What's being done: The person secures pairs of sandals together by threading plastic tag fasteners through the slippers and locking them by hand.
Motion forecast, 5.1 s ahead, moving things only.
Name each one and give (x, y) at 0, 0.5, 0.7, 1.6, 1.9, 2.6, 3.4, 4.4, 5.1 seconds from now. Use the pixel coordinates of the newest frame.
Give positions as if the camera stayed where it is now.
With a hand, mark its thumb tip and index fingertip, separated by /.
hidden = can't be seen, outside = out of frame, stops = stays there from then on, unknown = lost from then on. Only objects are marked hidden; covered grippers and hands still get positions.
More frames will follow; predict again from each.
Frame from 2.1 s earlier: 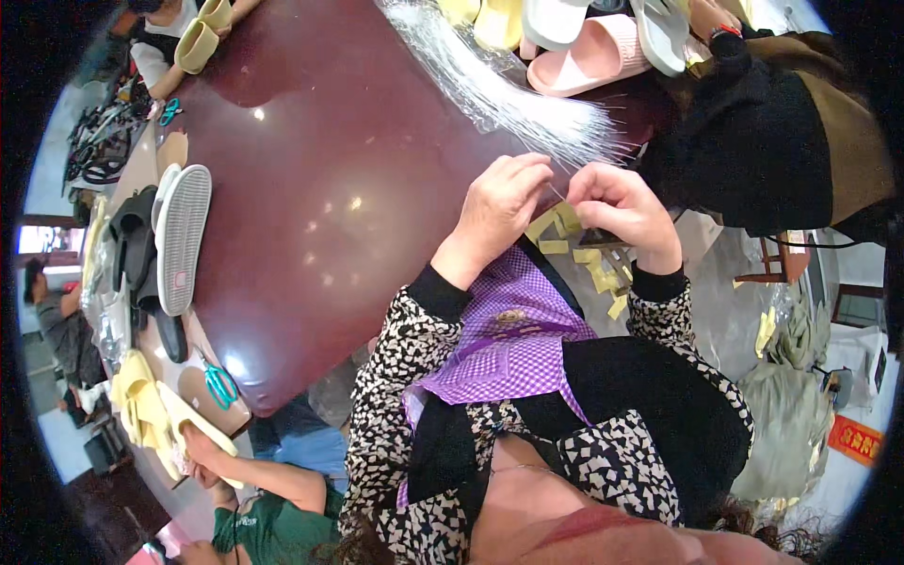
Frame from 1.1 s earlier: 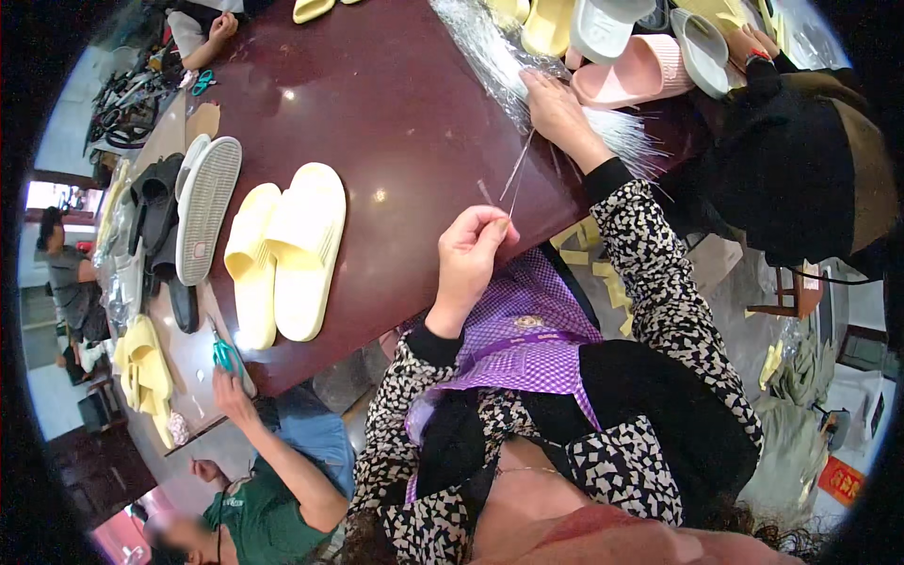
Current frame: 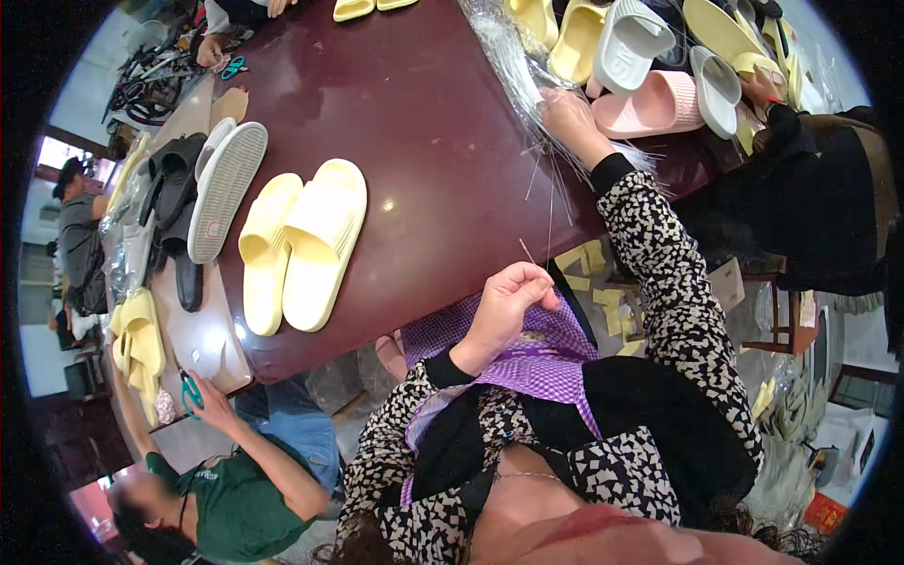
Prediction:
pair of yellow slippers: (302, 246) (302, 246) (302, 246) (302, 246) (302, 246) (319, 240) (439, 208) stops
clear plastic tag fastener: (549, 247) (550, 275) (545, 289) (435, 245) (441, 245) (409, 212) (496, 230) (451, 273) (430, 304)
bundle of clear plastic fasteners: (540, 96) (537, 92) (536, 93) (546, 120) stops
left hand: (545, 282)/(550, 282) (536, 321)/(540, 323) (504, 342)/(509, 343) (453, 276)/(460, 272) (383, 296)/(380, 285) (295, 252)/(292, 250) (420, 258)/(419, 255) (409, 302)/(408, 304) (397, 305)/(397, 294)
right hand: (542, 104)/(540, 91) (534, 84)/(540, 79) (531, 78)/(537, 72) (453, 247)/(444, 250) (568, 125)/(553, 134) (414, 168)/(409, 177) (503, 227)/(502, 224) (502, 217)/(489, 194) (494, 270)/(490, 257)

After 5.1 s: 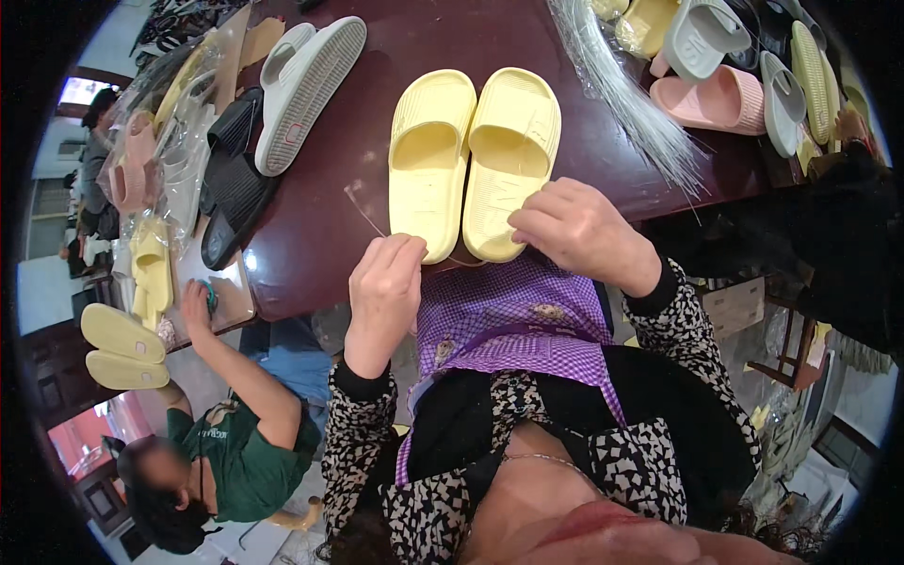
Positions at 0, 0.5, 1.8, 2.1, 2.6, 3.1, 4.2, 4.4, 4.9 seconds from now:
clear plastic tag fastener: (452, 261) (480, 266) (494, 167) (507, 164) (489, 124) (521, 60) (474, 58) stops
left hand: (416, 256)/(418, 245) (434, 271)/(443, 257) (449, 175)/(453, 173) (450, 173)/(453, 171) (449, 163)/(452, 160) (449, 155)/(451, 148) (442, 116)/(446, 101) (459, 63)/(459, 52) (461, 63)/(466, 62)
right hand: (528, 237)/(526, 222) (539, 280)/(540, 273) (543, 181)/(532, 170) (571, 155)/(552, 146) (521, 74)/(519, 70) (517, 42)/(511, 37) (489, 46)/(485, 42) (477, 53)/(472, 48) (490, 59)/(483, 54)

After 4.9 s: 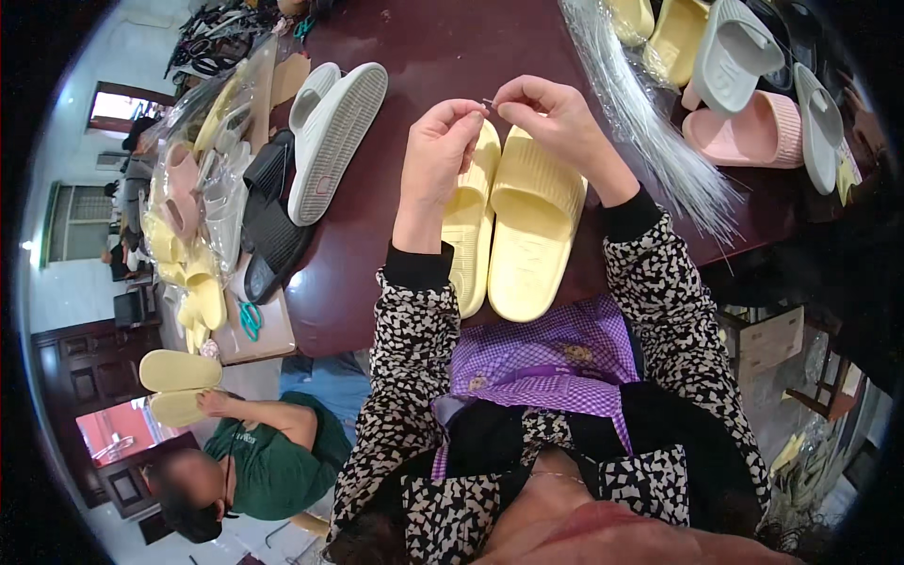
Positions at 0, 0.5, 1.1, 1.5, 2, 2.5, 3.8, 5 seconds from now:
left hand: (477, 116)/(483, 114) (476, 121)/(483, 121) (473, 124)/(482, 127) (472, 123)/(480, 126) (478, 125)/(482, 130) (420, 109)/(425, 103) (399, 155)/(403, 147) (620, 269)/(636, 253)
right hand: (507, 109)/(500, 104) (505, 115)/(499, 109) (505, 116)/(500, 112) (503, 118)/(498, 112) (501, 123)/(497, 118) (514, 98)/(510, 86) unknown

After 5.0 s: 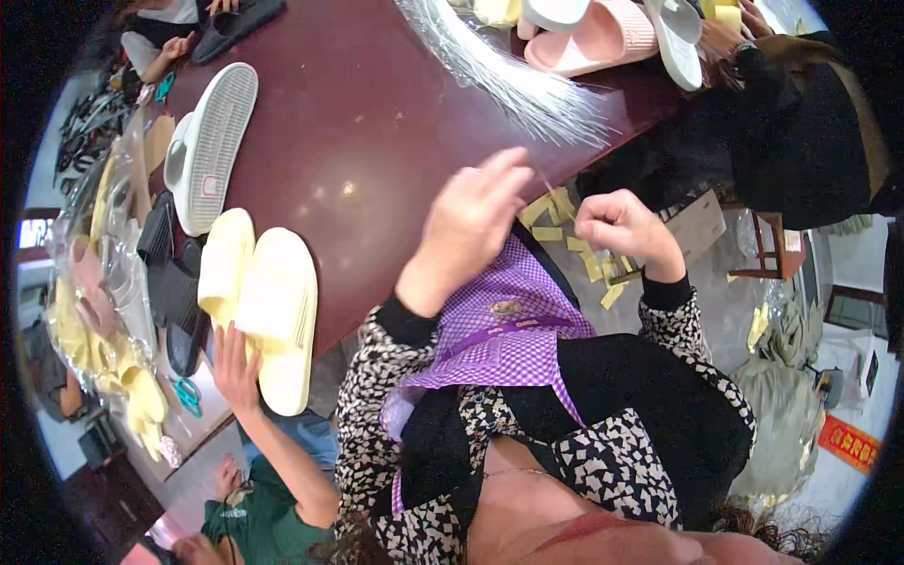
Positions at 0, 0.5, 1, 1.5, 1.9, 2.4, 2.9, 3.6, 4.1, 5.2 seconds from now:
pair of yellow slippers: (261, 304) (261, 304) (261, 304) (261, 304) (261, 304) (261, 304) (261, 304) (261, 304) (285, 269) (332, 234)
clear plastic tag fastener: (555, 195) (513, 174) (464, 211) (529, 207) (527, 222) (485, 267) (457, 263) (398, 256) (428, 134) (434, 294)
bundle of clear plastic fasteners: (494, 73) (494, 73) (475, 62) (478, 63) (480, 68) (481, 74) (472, 77) (443, 87) stops
left hand: (503, 193)/(512, 169) (499, 186)/(509, 173) (442, 246)/(457, 233) (525, 238)/(539, 231) (537, 246)/(552, 246) (481, 309)/(496, 309) (387, 357)/(404, 355) (275, 326)/(247, 296) (272, 282)/(262, 265) (372, 329)/(369, 311)
right hand: (583, 229)/(589, 240) (527, 125)/(509, 98) (486, 114)/(467, 81) (467, 63)/(483, 52) (470, 34)/(478, 33) (472, 31)/(476, 28) (510, 24)/(513, 18) (399, 257)/(384, 261) (444, 158)/(416, 157) (427, 196)/(416, 203)

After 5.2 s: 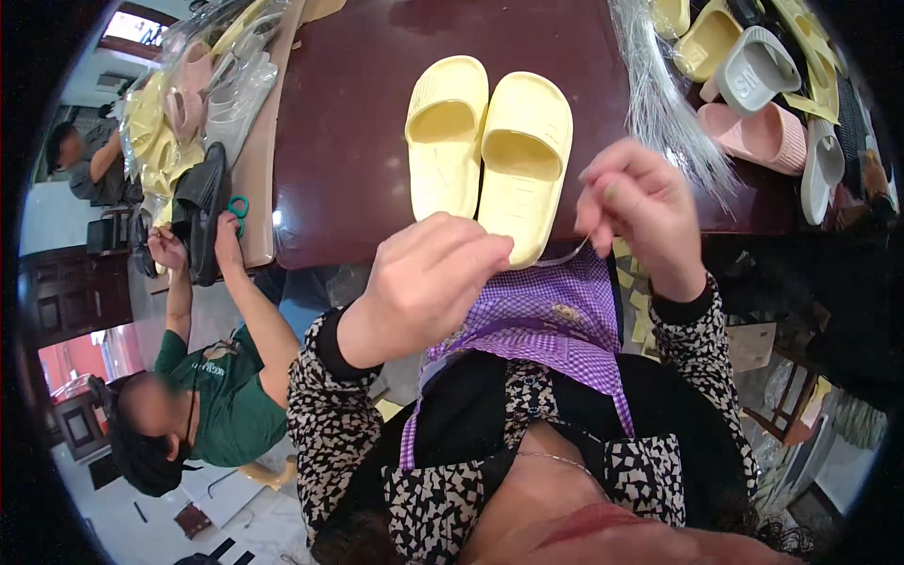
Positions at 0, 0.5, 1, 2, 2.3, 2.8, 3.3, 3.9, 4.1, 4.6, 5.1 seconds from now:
clear plastic tag fastener: (562, 257) (515, 266) (518, 198) (470, 35) (464, 61) (465, 58) (483, 38) (484, 36) (471, 47) stops
left hand: (489, 254)/(500, 236) (479, 276)/(492, 265) (478, 185)/(477, 181) (472, 137)/(475, 132) (473, 139)/(476, 131) (470, 137)/(474, 130) (458, 60)/(459, 41) (462, 54)/(465, 56) (456, 50)/(461, 53) (453, 51)/(462, 55) (460, 55)/(467, 56)
right hand: (600, 176)/(587, 176) (541, 260)/(535, 268) (563, 187)/(563, 203) (492, 45)/(489, 44) (488, 60)/(475, 57) (484, 55)/(474, 54) (497, 41)/(495, 36) (501, 44)/(495, 41) (488, 62)/(487, 59) stops

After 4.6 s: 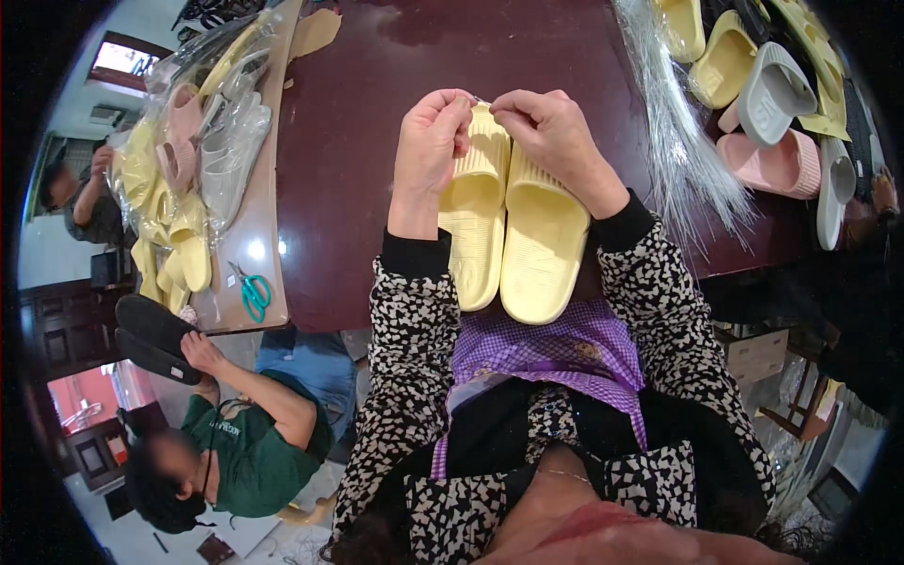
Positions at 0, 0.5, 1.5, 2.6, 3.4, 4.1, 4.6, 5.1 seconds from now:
clear plastic tag fastener: hidden hidden hidden hidden hidden (660, 212) (621, 157) (615, 162)
bundle of clear plastic fasteners: (674, 124) (674, 124) (674, 124) (674, 124) (679, 146) (693, 137) (679, 141) (647, 103)
left hand: (462, 98)/(472, 103) (470, 103)/(478, 104) (442, 97)/(446, 86) (410, 126)/(417, 124) (454, 104)/(460, 105) (647, 204)/(653, 186) (630, 185)/(640, 181) (623, 201)/(635, 206)
right hand: (501, 113)/(498, 111) (501, 116)/(498, 113) (537, 107)/(535, 94) unknown

